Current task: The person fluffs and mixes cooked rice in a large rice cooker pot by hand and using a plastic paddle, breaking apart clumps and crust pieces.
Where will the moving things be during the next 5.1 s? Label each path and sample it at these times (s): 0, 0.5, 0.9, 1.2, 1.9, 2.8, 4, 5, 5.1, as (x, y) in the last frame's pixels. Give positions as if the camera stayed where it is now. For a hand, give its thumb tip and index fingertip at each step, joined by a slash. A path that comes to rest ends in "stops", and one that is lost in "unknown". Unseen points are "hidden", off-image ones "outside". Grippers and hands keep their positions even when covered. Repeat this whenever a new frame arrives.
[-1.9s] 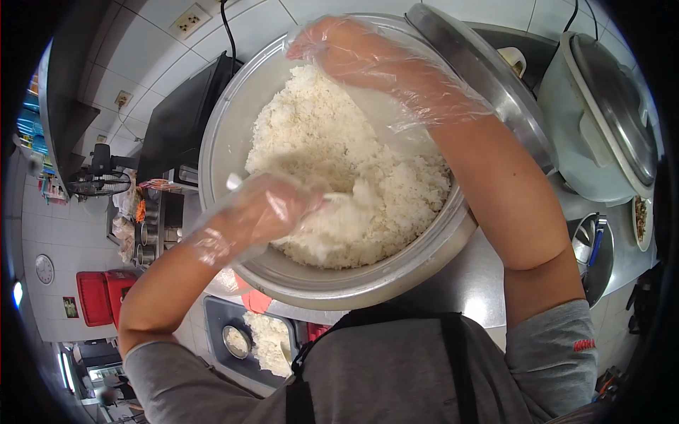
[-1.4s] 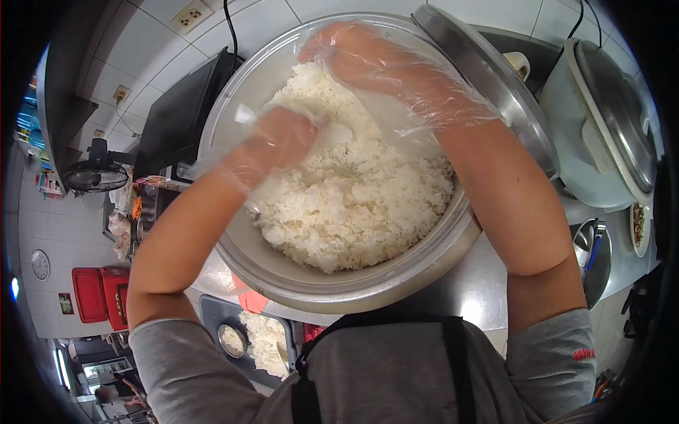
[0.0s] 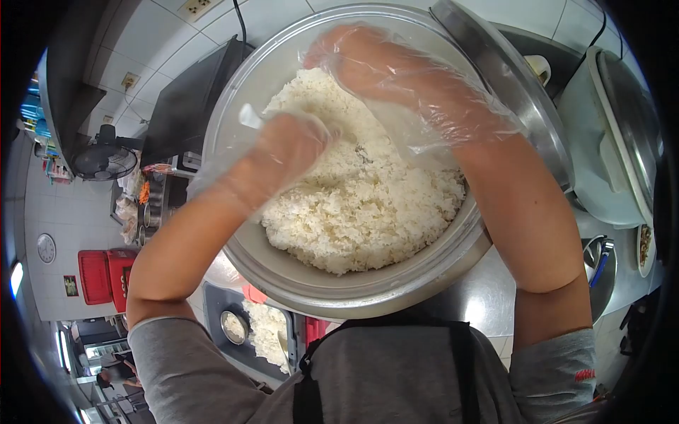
white plastic rice paddle: (297, 129) (279, 133) (277, 177) (314, 147) (321, 140) (285, 119) (286, 133) hidden hidden
left hand: (303, 140)/(318, 128) (292, 140)/(302, 136) (290, 178)/(292, 176) (306, 149)/(306, 144) (325, 142)/(322, 140) (286, 128)/(284, 127) (302, 129)/(285, 131) (324, 132)/(316, 136) (326, 133)/(317, 137)
right hand: (333, 68)/(320, 70) (329, 77)/(314, 70) (319, 69)/(313, 65) (315, 70)/(314, 69) (330, 69)/(315, 63) (337, 68)/(314, 63) unknown

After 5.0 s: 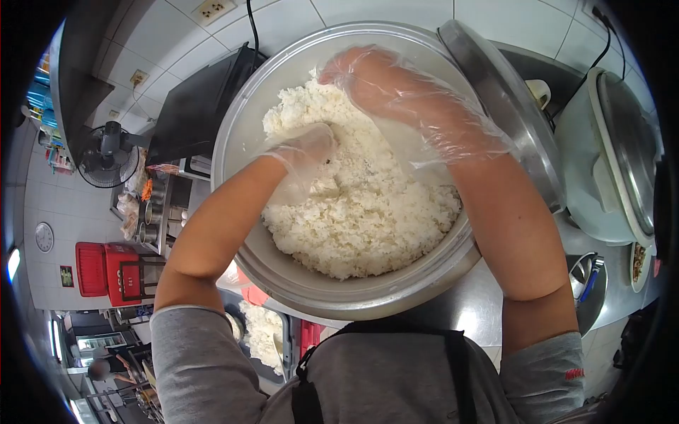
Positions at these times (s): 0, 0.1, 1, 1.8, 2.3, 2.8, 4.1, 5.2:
clump of crusted rice: hidden hidden (353, 147) (342, 152) (327, 90) (317, 85) (315, 91) (325, 118)
left hand: (331, 144)/(322, 147) (332, 145)/(323, 148) (336, 154)/(326, 161) (275, 195)/(287, 162) (318, 108)/(310, 78) (299, 90)/(265, 68) (284, 83)/(277, 72) (299, 93)/(287, 85)
right hand: (351, 76)/(327, 74) (350, 76)/(328, 76) (346, 137)/(331, 124) (354, 158)/(346, 125) (319, 92)/(348, 57) (324, 77)/(332, 72) (334, 62)/(318, 63) (316, 79)/(322, 86)

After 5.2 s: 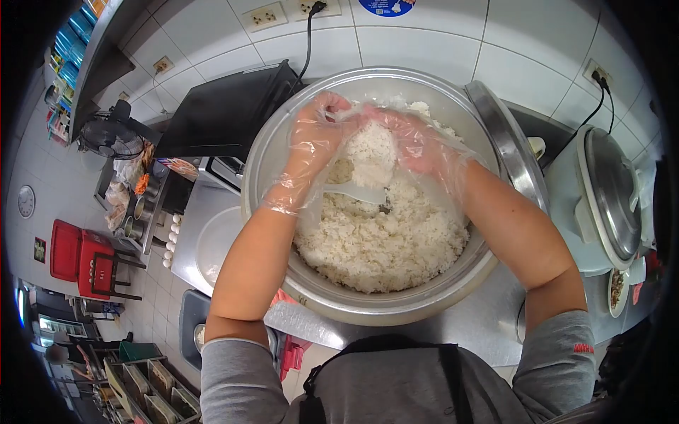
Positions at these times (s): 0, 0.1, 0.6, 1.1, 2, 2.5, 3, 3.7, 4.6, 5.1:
white plastic rice paddle: (346, 191) (346, 191) (355, 195) (352, 161) (355, 95) (392, 118) (396, 116) (415, 116) (376, 109) (328, 160)
clump of crusted rice: (371, 146) (372, 149) (408, 88) (421, 78) (397, 82) (409, 102) (409, 94) (430, 107) (385, 136) (373, 180)
left hand: (358, 120)/(346, 110) (357, 120)/(346, 113) (350, 199)/(348, 189) (341, 166)/(337, 161) (356, 106)/(340, 91) (396, 141)/(387, 109) (396, 137)/(382, 108) (414, 135)/(405, 107) (372, 102)/(373, 111) (317, 159)/(313, 145)
right hand: (372, 112)/(366, 118) (373, 112)/(363, 116) (436, 54)/(400, 56) (492, 45)/(415, 41) (442, 71)/(404, 52) (413, 73)/(382, 66) (421, 67)/(384, 63) (438, 57)/(398, 50) (396, 101)/(373, 85) (384, 139)/(371, 119)

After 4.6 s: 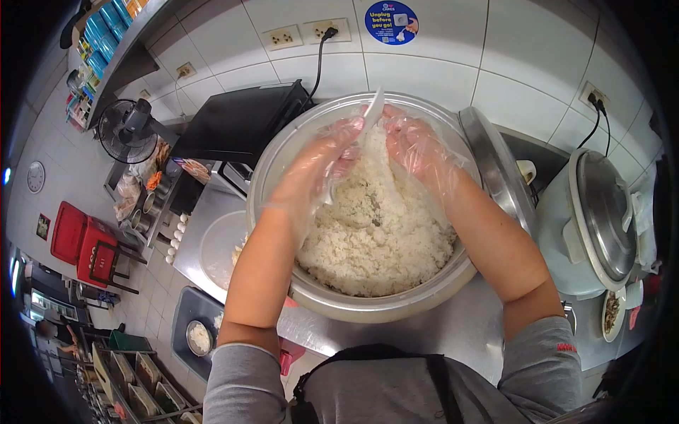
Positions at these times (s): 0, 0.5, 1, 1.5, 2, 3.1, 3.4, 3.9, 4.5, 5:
white plastic rice paddle: (363, 129) (327, 172) (325, 179) (323, 186) (320, 193) stops
clump of crusted rice: (376, 154) (366, 194) (360, 195) (353, 151) (337, 140) (337, 132) (329, 131) (343, 135) (338, 133) (334, 132)
left hand: (363, 124)/(366, 132) (317, 172)/(316, 159) (348, 177)/(343, 153) (356, 148)/(347, 125) (337, 136)/(318, 121) (333, 127)/(325, 113) (322, 123)/(315, 111) (355, 147)/(346, 122) (341, 137)/(331, 116) (338, 138)/(329, 117)
right hand: (388, 124)/(371, 109) (377, 157)/(368, 139) (379, 192)/(376, 173) (360, 126)/(368, 115) (354, 156)/(363, 141) (359, 163)/(364, 136) (352, 163)/(341, 153) (356, 164)/(356, 157) (358, 137)/(361, 131) (363, 156)/(362, 133)

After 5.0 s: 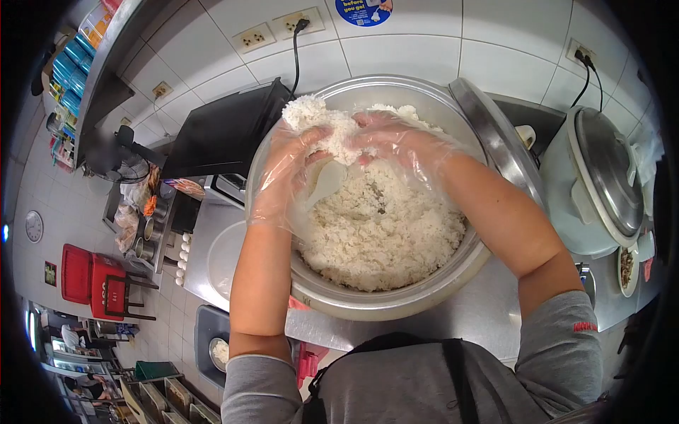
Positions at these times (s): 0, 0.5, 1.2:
clump of crusted rice: (324, 125) (218, 188) hidden
left hand: (329, 131)/(316, 111) (215, 194)/(200, 168) (310, 199)/(312, 187)
right hand: (359, 146)/(353, 121) (375, 168)/(367, 164) (364, 136)/(374, 138)

